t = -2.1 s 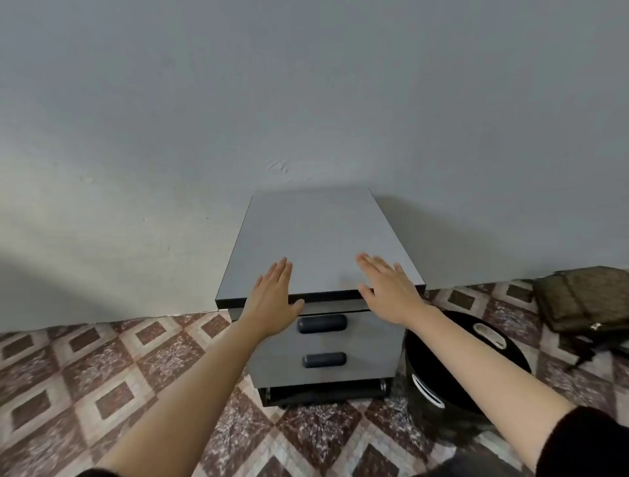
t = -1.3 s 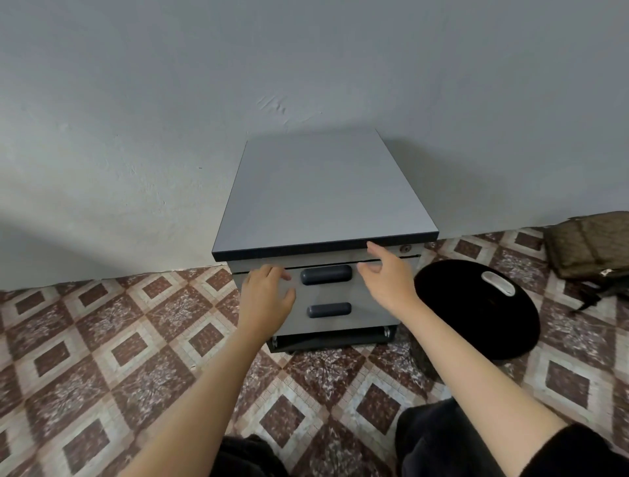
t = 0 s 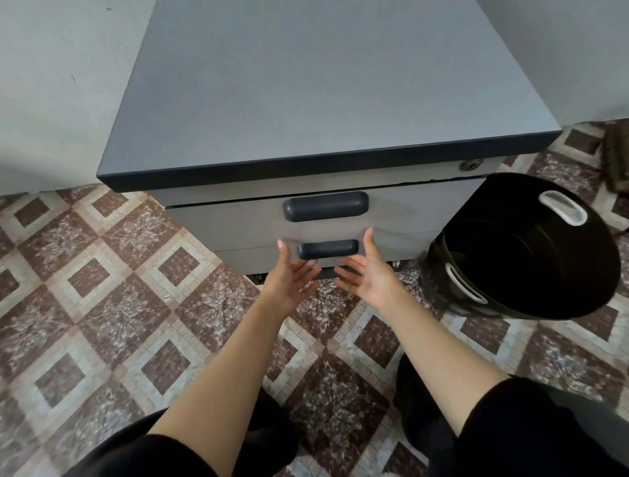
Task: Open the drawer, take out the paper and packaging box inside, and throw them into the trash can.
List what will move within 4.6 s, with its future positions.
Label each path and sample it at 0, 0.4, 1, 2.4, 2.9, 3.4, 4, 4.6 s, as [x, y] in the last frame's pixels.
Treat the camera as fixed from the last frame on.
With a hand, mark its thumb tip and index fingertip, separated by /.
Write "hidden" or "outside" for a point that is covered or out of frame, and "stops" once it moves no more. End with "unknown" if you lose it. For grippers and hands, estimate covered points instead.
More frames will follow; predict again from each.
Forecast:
gray drawer with dark handle: [327, 252] [329, 254] [333, 286] [339, 352] [344, 363] [339, 355] stops
stack of white and lavender packaging cards: hidden hidden outside outside outside outside [412, 456] [418, 438]
left hand: [283, 240]/[312, 261] [286, 234]/[325, 255] [316, 310]/[324, 329] [303, 414]/[288, 398] [303, 435]/[288, 433] [289, 350]/[289, 342] [312, 357]/[296, 317] [318, 369]/[290, 334]
right hand: [366, 228]/[339, 253] [366, 227]/[333, 251] [337, 293]/[347, 316] [369, 412]/[366, 400] [375, 431]/[374, 425] [388, 357]/[378, 356] [394, 359]/[388, 346] [404, 332]/[399, 328]

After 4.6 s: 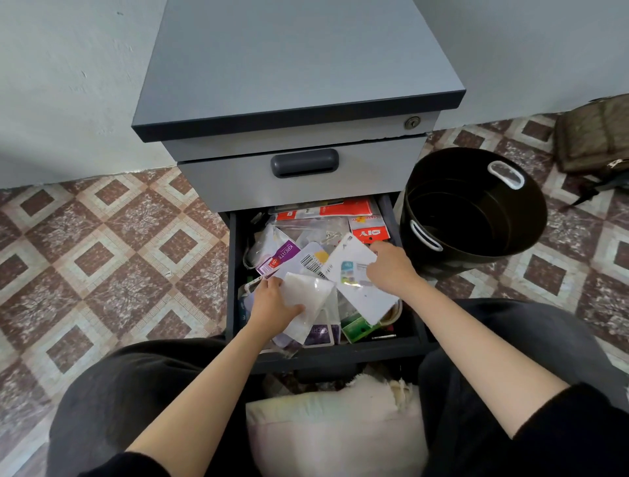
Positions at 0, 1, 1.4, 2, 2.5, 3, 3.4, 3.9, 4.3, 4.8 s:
stack of white and lavender packaging cards: [360, 277] [313, 300] [322, 304] [321, 300] [314, 296] [316, 285] [328, 270] [394, 238] [442, 219] [453, 200]
left hand: [303, 302]/[280, 278] [289, 286]/[285, 298] [306, 303]/[292, 300] [283, 285]/[276, 278] [285, 280]/[268, 270] [308, 283]/[298, 270] [317, 275]/[298, 245] [402, 250]/[389, 224] [457, 228]/[443, 202] [472, 197]/[451, 173]
right hand: [371, 264]/[367, 261] [334, 303]/[344, 304] [329, 304]/[336, 294] [336, 305]/[337, 301] [325, 307]/[327, 300] [329, 287]/[331, 280] [347, 284]/[351, 260] [440, 246]/[440, 227] [504, 219]/[506, 202] [525, 207]/[514, 206]

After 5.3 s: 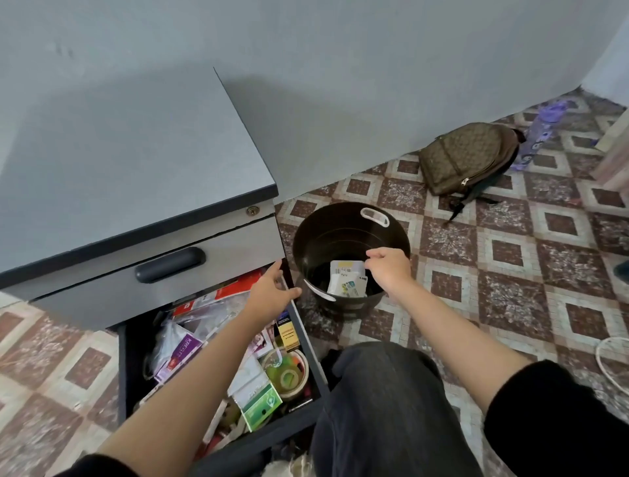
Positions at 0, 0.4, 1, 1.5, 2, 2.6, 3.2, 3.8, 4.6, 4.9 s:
red DIY stationery wrapper bunch: [218, 296] [218, 296] [218, 296] [218, 296] [218, 296] [235, 327] [246, 350] [243, 353] [261, 313] [268, 311]
left hand: [301, 287]/[281, 255] [248, 326]/[248, 330] [169, 383]/[175, 385] [185, 359]/[177, 332] [223, 319]/[204, 294] [234, 358]/[228, 327] [193, 355]/[190, 347] [194, 418]/[190, 375] [189, 399]/[192, 404] [189, 401]/[190, 407]
right hand: [371, 260]/[367, 250] [310, 290]/[300, 293] [253, 359]/[242, 365] [247, 335]/[242, 340] [249, 330]/[243, 330] [254, 329]/[250, 335] [251, 336]/[254, 327] [226, 366]/[240, 353] [244, 319]/[241, 317] [248, 321]/[248, 318]

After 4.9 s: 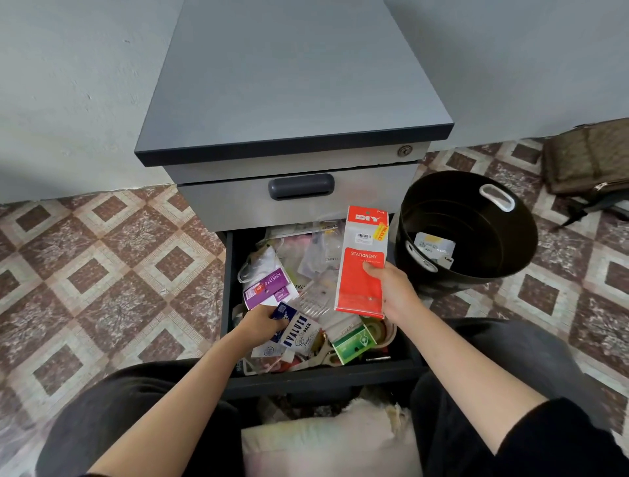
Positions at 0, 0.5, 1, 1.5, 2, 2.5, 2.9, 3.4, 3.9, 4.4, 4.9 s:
red DIY stationery wrapper bunch: [363, 262] [335, 319] [324, 309] [325, 310] [344, 300] [418, 272] [452, 246] [438, 249] stops
left hand: [286, 319]/[286, 325] [280, 289]/[292, 298] [301, 303]/[306, 301] [312, 308]/[313, 299] [329, 298]/[311, 284] [419, 263]/[391, 239] [457, 230]/[437, 214] [448, 228]/[419, 197] [388, 248]/[368, 220] [281, 302]/[272, 286] [285, 292]/[268, 259]
right hand: [360, 264]/[358, 262] [331, 320]/[329, 315] [321, 299]/[329, 307] [324, 292]/[332, 306] [342, 288]/[343, 284] [448, 249]/[443, 244] [490, 227]/[482, 226] [499, 225]/[512, 219] [452, 231]/[449, 225] [350, 271]/[350, 278] [339, 275]/[348, 249]

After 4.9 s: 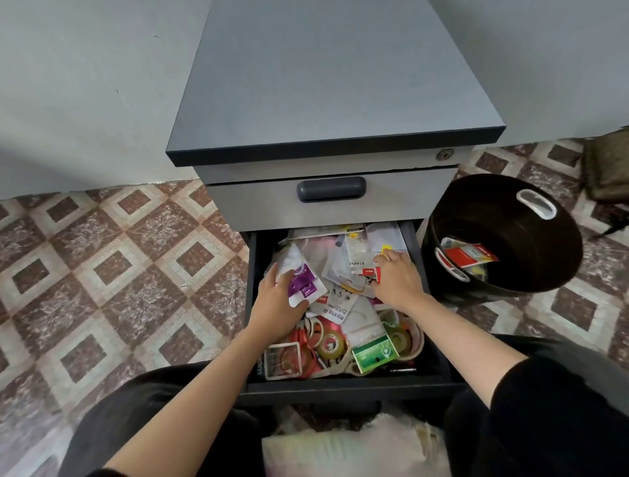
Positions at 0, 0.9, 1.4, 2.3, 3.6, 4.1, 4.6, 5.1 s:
white DIY wrapper and purple packaging bunch: [387, 251] [381, 256] [325, 282] [320, 292] [339, 306] [416, 274] [483, 254] [484, 250]
left hand: [310, 297]/[292, 262] [290, 315]/[306, 276] [314, 344]/[310, 294] [313, 293]/[302, 301] [333, 306]/[329, 302] [421, 270]/[390, 236] [506, 250]/[498, 222] [501, 230]/[467, 198]
right hand: [364, 281]/[375, 254] [378, 282]/[371, 255] [343, 313]/[321, 287] [347, 336]/[315, 302] [337, 298]/[337, 288] [436, 271]/[438, 253] [530, 248]/[533, 221] [540, 225]/[568, 214]

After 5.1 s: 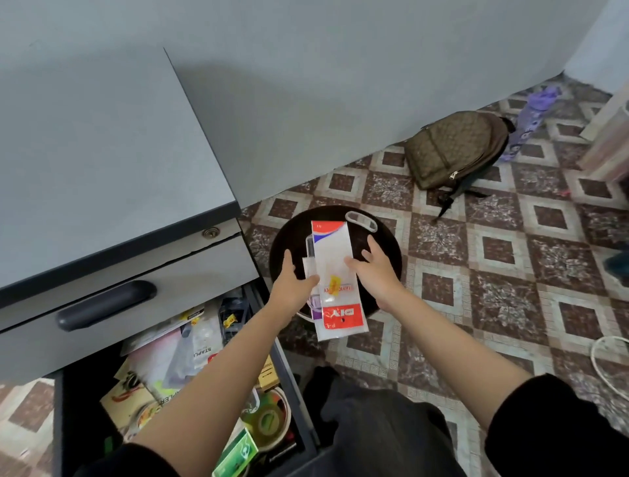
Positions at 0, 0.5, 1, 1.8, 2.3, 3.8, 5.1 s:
clear packet with green header: [234, 451] [234, 451] [234, 451] [234, 451] [216, 423] [239, 394] [243, 455]
beige blister card: [130, 403] [130, 403] [130, 403] [130, 403] [152, 409] [174, 434] [213, 433]
left hand: [317, 272]/[285, 247] [292, 300]/[263, 272] [191, 378]/[175, 343] [122, 443]/[117, 416] [172, 442]/[160, 401] [134, 458]/[146, 420] [122, 444]/[105, 440]
right hand: [346, 256]/[370, 234] [340, 282]/[351, 252] [240, 334]/[232, 327] [216, 398]/[224, 399] [222, 400]/[219, 402] [166, 432]/[188, 426] [216, 433]/[226, 418]

